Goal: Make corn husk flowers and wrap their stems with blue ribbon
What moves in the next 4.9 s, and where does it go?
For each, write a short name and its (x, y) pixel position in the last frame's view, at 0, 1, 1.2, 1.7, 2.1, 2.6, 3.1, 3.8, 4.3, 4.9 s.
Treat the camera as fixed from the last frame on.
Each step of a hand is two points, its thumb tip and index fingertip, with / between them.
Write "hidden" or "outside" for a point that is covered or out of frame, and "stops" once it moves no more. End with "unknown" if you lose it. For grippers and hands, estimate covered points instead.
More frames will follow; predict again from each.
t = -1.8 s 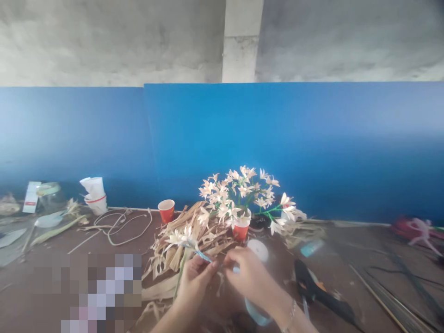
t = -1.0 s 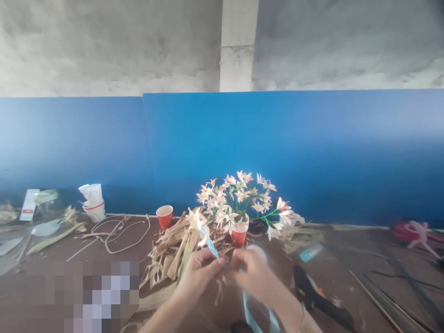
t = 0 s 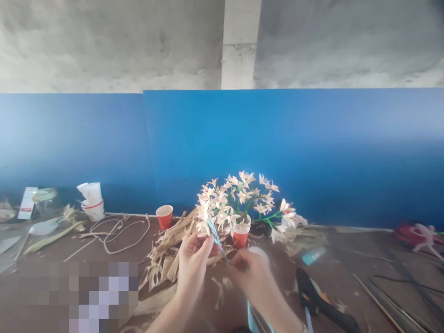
corn husk flower sprig with blue stem: (212, 227) (212, 236) (213, 235) (212, 235) (216, 227) (215, 229) (207, 236) (208, 237) (206, 242) (200, 243)
light blue ribbon: (251, 319) (247, 315) (246, 315) (245, 317) (251, 323) (251, 321) (239, 320) stops
left hand: (214, 234)/(212, 239) (210, 234)/(213, 234) (213, 234)/(209, 237) (212, 235)/(207, 239) (212, 243)/(211, 236) (208, 246)/(214, 241) (206, 233)/(203, 238) (203, 236)/(208, 240) (204, 237)/(203, 240) (199, 229)/(195, 236)
right hand: (230, 269)/(233, 276) (226, 288)/(233, 286) (224, 285)/(234, 285) (218, 284)/(228, 281) (216, 276)/(226, 276) (219, 280)/(224, 278) (210, 288)/(217, 282) (213, 288)/(217, 287) (215, 290)/(222, 289) (212, 292)/(219, 289)

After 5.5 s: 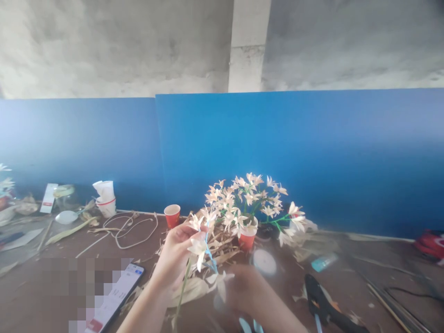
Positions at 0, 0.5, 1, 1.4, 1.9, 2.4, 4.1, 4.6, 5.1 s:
corn husk flower sprig with blue stem: (207, 244) (212, 242) (219, 238) (216, 240) (214, 240) (228, 230) (204, 216) (185, 218) (174, 219)
light blue ribbon: (248, 326) (250, 324) (244, 314) (245, 318) (251, 323) (255, 316) (234, 310) outside (198, 291)
left hand: (208, 232)/(206, 235) (205, 229)/(207, 228) (208, 227)/(211, 227) (213, 231)/(207, 230) (210, 234)/(205, 235) (228, 258)/(228, 245) (216, 236)/(213, 239) (203, 238)/(202, 238) (191, 237)/(195, 233)
right hand: (219, 299)/(225, 295) (222, 292)/(227, 289) (236, 291)/(235, 285) (226, 290)/(231, 288) (218, 290)/(228, 286) (227, 267)/(234, 273) outside outside/(251, 332) outside/(220, 309)

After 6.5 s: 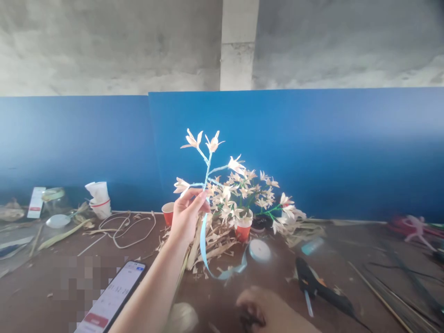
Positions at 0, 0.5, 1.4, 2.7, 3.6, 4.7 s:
corn husk flower sprig with blue stem: (208, 170) (181, 178) (200, 201) (197, 216) (206, 221) (212, 229)
light blue ribbon: (210, 270) (215, 261) (209, 294) (215, 301) (217, 290) (217, 288)
black-handled scissors: (248, 317) (223, 294) (232, 260) (234, 259) (236, 280) (235, 281)
left hand: (207, 194)/(205, 195) (197, 200)/(197, 201) (205, 224)/(202, 229) (213, 232)/(212, 239) (212, 254)/(216, 244) (221, 261)/(217, 237)
right hand: (261, 328)/(240, 314) (226, 308)/(216, 305) (245, 279)/(232, 260) (250, 282)/(234, 261) (233, 299)/(224, 285) (231, 290)/(229, 278)

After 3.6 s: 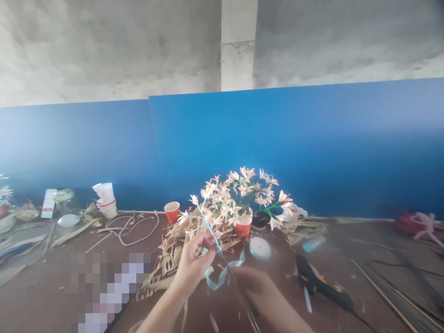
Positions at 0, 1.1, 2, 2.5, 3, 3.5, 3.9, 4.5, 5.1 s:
corn husk flower sprig with blue stem: (206, 219) (212, 226) (212, 226) (215, 228) (214, 230) (213, 231) (214, 232) (214, 231) (175, 220)
black-handled scissors: (232, 274) (233, 276) (233, 275) (233, 276) (233, 272) (233, 275) (233, 276) (233, 274) (248, 271)
left hand: (211, 251)/(216, 241) (221, 258)/(217, 235) (222, 260)/(219, 233) (222, 262)/(219, 235) (215, 258)/(217, 238) (227, 264)/(218, 236) (226, 266)/(219, 237) (218, 260)/(219, 238) (193, 233)/(186, 235)
right hand: (230, 293)/(224, 281) (230, 286)/(229, 274) (230, 288)/(229, 277) (229, 288)/(228, 277) (232, 288)/(230, 274) (231, 287)/(229, 276) (232, 292)/(230, 279) (233, 292)/(230, 278) (246, 279)/(248, 274)

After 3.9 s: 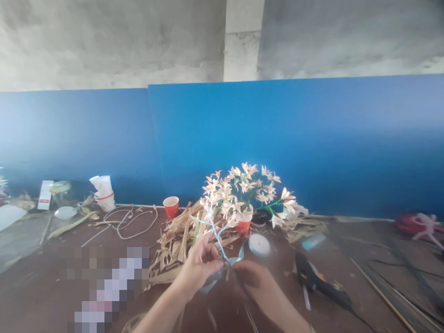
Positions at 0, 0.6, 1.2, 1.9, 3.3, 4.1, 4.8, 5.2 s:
corn husk flower sprig with blue stem: (214, 228) (214, 227) (174, 215) (168, 231) (170, 256) (171, 253) (168, 250) (165, 250)
black-handled scissors: (232, 272) (232, 270) (247, 268) (235, 263) (235, 263) (233, 264) stops
left hand: (226, 262)/(219, 233) (218, 256)/(219, 234) (192, 229)/(185, 230) (193, 234)/(188, 237) (217, 247)/(219, 252) (223, 252)/(225, 256) (222, 249)/(223, 252) (225, 253)/(225, 255)
right hand: (231, 288)/(229, 275) (231, 288)/(229, 274) (245, 276)/(247, 270) (232, 280)/(228, 278) (229, 270)/(226, 276) (224, 270)/(224, 281) (226, 273)/(227, 290) (226, 274)/(224, 287)

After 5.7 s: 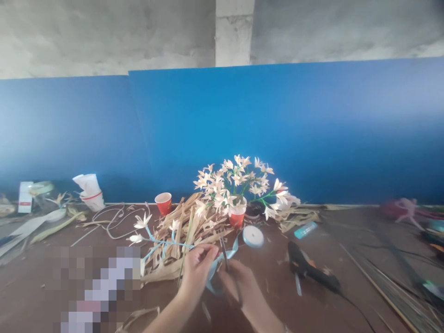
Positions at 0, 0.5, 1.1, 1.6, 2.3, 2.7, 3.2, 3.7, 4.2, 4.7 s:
corn husk flower sprig with blue stem: (161, 243) (160, 242) (162, 237) (163, 236) (148, 240) (182, 220) (234, 231) (251, 166) (244, 174) (244, 179)
black-handled scissors: (225, 260) (225, 260) (226, 260) (226, 261) (241, 266) (237, 265) (238, 274) (238, 286) stops
left hand: (219, 247)/(219, 250) (218, 248)/(218, 252) (219, 249)/(219, 253) (217, 249)/(219, 254) (208, 242)/(211, 245) (216, 254)/(219, 266) (235, 277)/(241, 288) (222, 262)/(228, 260) (222, 264)/(230, 267) (223, 266)/(231, 268)
right hand: (219, 268)/(221, 281) (216, 268)/(219, 282) (217, 269)/(220, 280) (217, 269)/(221, 281) (243, 269)/(242, 264) (246, 287)/(243, 269) (223, 253)/(222, 260) (250, 178)/(245, 179) (234, 190)/(238, 187) (234, 195)/(238, 191)

